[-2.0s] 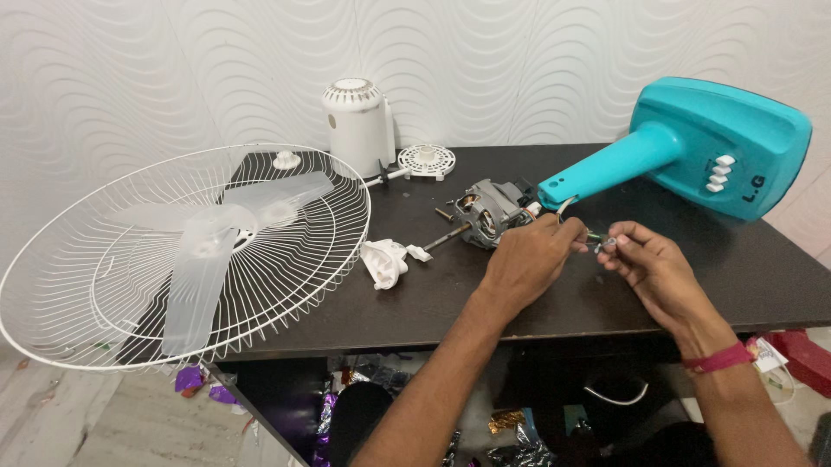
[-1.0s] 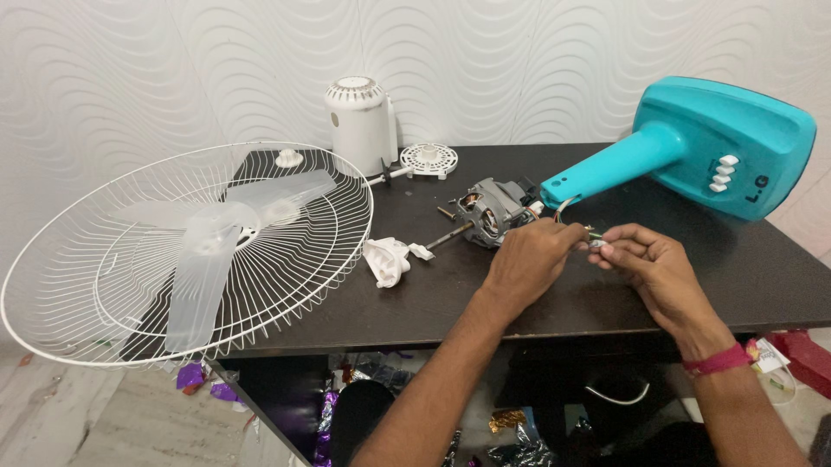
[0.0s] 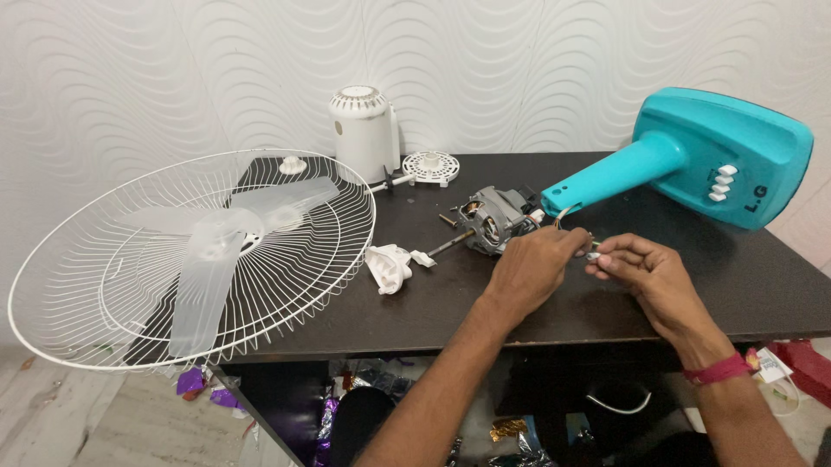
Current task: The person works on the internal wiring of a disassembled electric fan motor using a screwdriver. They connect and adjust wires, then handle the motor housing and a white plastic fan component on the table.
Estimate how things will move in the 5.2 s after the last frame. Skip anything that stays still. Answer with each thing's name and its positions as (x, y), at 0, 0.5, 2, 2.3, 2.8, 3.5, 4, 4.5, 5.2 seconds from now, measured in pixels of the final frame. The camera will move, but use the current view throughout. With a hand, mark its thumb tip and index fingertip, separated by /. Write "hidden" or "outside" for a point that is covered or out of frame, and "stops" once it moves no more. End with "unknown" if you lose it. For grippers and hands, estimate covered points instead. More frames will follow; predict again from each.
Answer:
small translucent wire cap: (593, 256) (592, 257) (585, 259) (585, 259) (585, 257) (581, 260) (585, 262) (586, 271) (577, 268)
left hand: (567, 247)/(581, 243) (580, 255)/(579, 249) (574, 252)/(575, 235) (575, 253)/(579, 236) (575, 252)/(579, 233) (567, 264)/(578, 230) (566, 270)/(582, 240) (551, 252)/(563, 231) (561, 258)/(565, 251)
right hand: (604, 260)/(599, 252) (603, 259)/(599, 251) (598, 265)/(594, 259) (596, 261)/(592, 255) (594, 260)/(594, 259) (589, 261)/(585, 259) (591, 263)/(593, 267) (589, 276)/(590, 267) (580, 279)/(583, 251)

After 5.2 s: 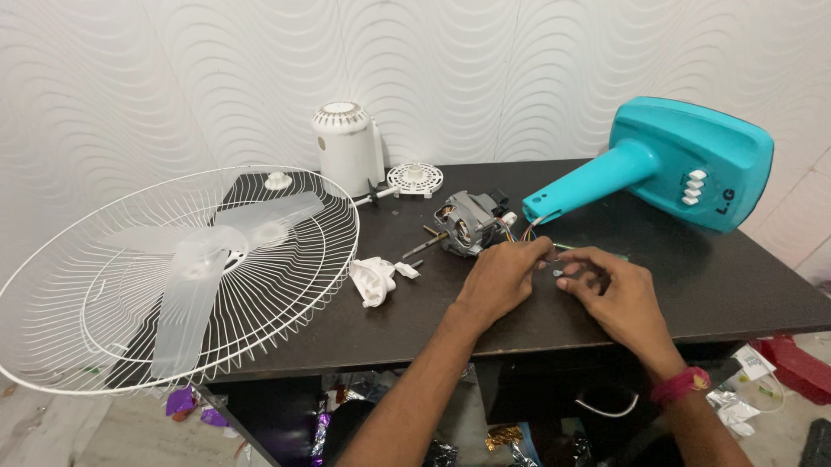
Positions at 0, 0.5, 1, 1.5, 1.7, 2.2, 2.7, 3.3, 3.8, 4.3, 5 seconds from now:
left hand: (542, 263)/(546, 257) (541, 263)/(547, 257) (547, 256)/(543, 243) (541, 252)/(552, 242) (546, 257)/(550, 244) (545, 259)/(549, 242) (538, 260)/(546, 233) (542, 259)/(547, 235) (541, 254)/(536, 229) (543, 260)/(539, 235) (543, 263)/(542, 232)
right hand: (561, 283)/(564, 256) (559, 279)/(559, 258) (556, 277)/(559, 266) (562, 259)/(564, 249) (574, 251)/(574, 244) (557, 264)/(558, 255) (555, 265)/(551, 252) (559, 256)/(558, 251) (556, 269)/(548, 247) (556, 264)/(554, 255) (559, 263)/(559, 256)

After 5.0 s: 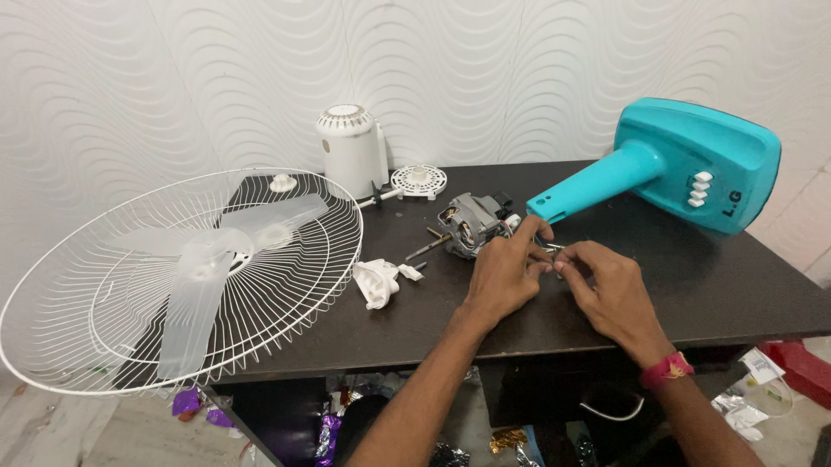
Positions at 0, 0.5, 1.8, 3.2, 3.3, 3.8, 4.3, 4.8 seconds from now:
left hand: (546, 265)/(545, 234) (548, 266)/(555, 244) (538, 263)/(546, 239) (550, 266)/(558, 242) (549, 268)/(560, 245) (546, 259)/(550, 235) (548, 260)/(546, 236) (548, 262)/(551, 245)
right hand: (563, 264)/(562, 258) (569, 262)/(565, 278) (562, 270)/(557, 259) (568, 265)/(563, 276) (568, 267)/(564, 283) (586, 251)/(582, 245) (563, 262)/(564, 255) (564, 265)/(558, 281)

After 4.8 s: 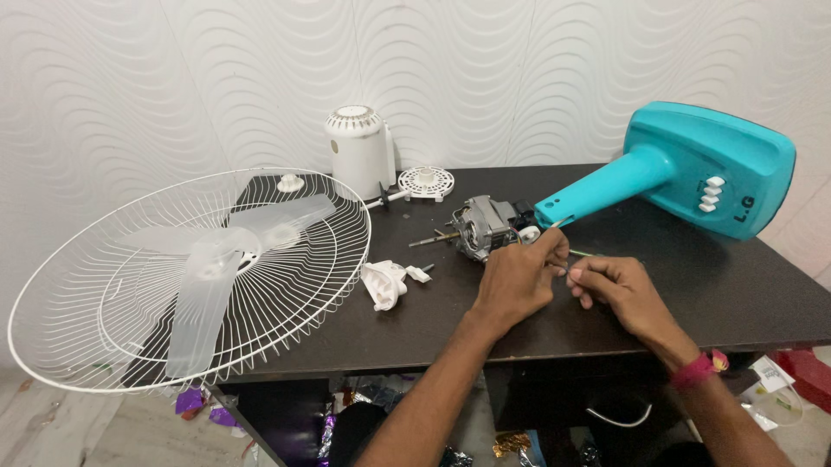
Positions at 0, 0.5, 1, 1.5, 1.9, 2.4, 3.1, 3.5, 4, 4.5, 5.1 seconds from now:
right hand: (574, 270)/(566, 285) (585, 267)/(583, 250) (572, 274)/(576, 265) (576, 273)/(573, 283) (591, 248)/(573, 273) (573, 275)/(577, 264) (581, 258)/(571, 281) (578, 271)/(580, 259) (574, 273)/(575, 269) (583, 262)/(569, 279) (577, 275)/(577, 263)

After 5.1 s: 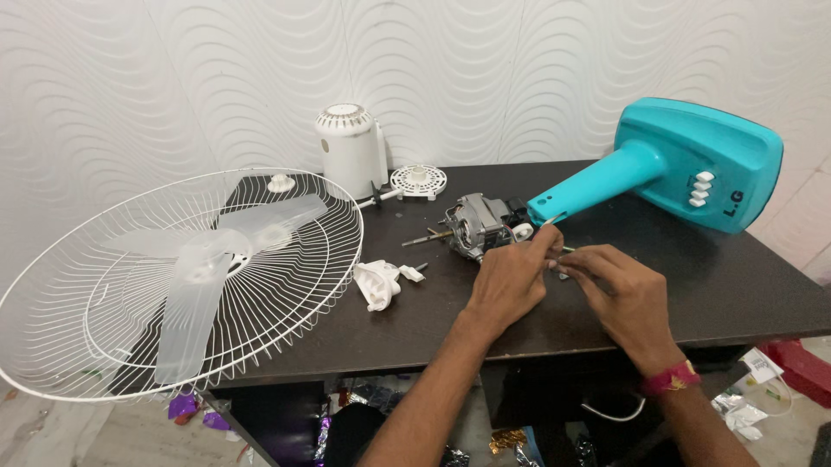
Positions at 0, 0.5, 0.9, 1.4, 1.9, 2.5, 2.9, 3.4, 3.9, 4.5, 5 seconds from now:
left hand: (552, 260)/(553, 243) (550, 268)/(554, 255) (543, 266)/(556, 253) (550, 256)/(554, 238) (550, 256)/(557, 239) (547, 268)/(558, 257) (556, 264)/(560, 261) (545, 270)/(559, 259) (538, 265)/(552, 257) stops
right hand: (568, 271)/(568, 259) (566, 276)/(564, 274) (565, 270)/(565, 278) (572, 269)/(570, 257) (566, 267)/(568, 257) (563, 272)/(567, 272) (567, 273)/(563, 279) (572, 271)/(566, 277) (579, 264)/(579, 249) (568, 271)/(570, 262) (566, 272)/(569, 263)

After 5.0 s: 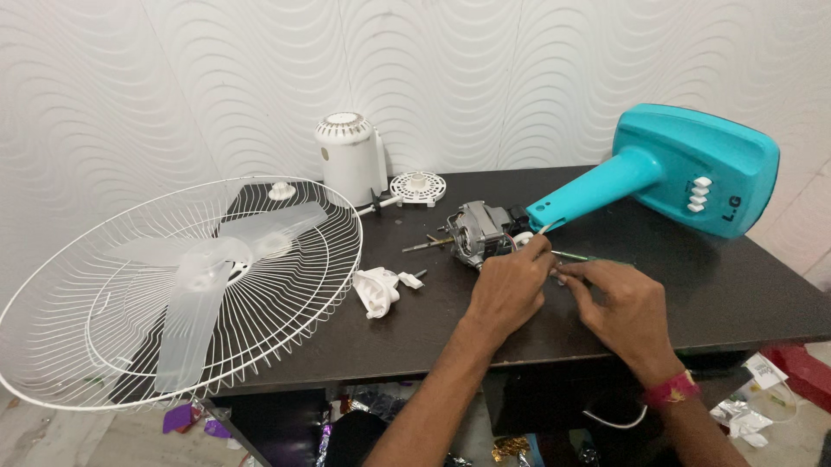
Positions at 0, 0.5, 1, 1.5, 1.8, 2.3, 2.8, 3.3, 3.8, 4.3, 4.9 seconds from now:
small translucent wire cap: (563, 283) (563, 283) (563, 283) (563, 283) (563, 283) (570, 274) (577, 266) (567, 271) stops
bundle of thin coloured motor wires: (541, 233) (540, 235) (546, 247) (540, 252) (540, 252) (540, 252) (545, 237) (543, 237) (542, 236) (551, 240) (552, 240)
left hand: (539, 272)/(546, 263) (544, 276)/(548, 270) (540, 261)/(543, 254) (516, 247)/(524, 237) (506, 240)/(511, 227) (521, 243)/(523, 235) (544, 286)/(549, 268) (549, 281)/(550, 272) (554, 269)/(551, 265) (546, 267)/(556, 244) (548, 270)/(557, 249)
right hand: (566, 279)/(568, 271) (566, 278)/(571, 270) (591, 259)/(589, 273) (588, 277)/(584, 249) (586, 280)/(576, 253) (572, 282)/(575, 271) (581, 265)/(579, 256) (578, 269)/(574, 260) (579, 269)/(574, 260) (574, 270)/(577, 248) (575, 273)/(569, 259)

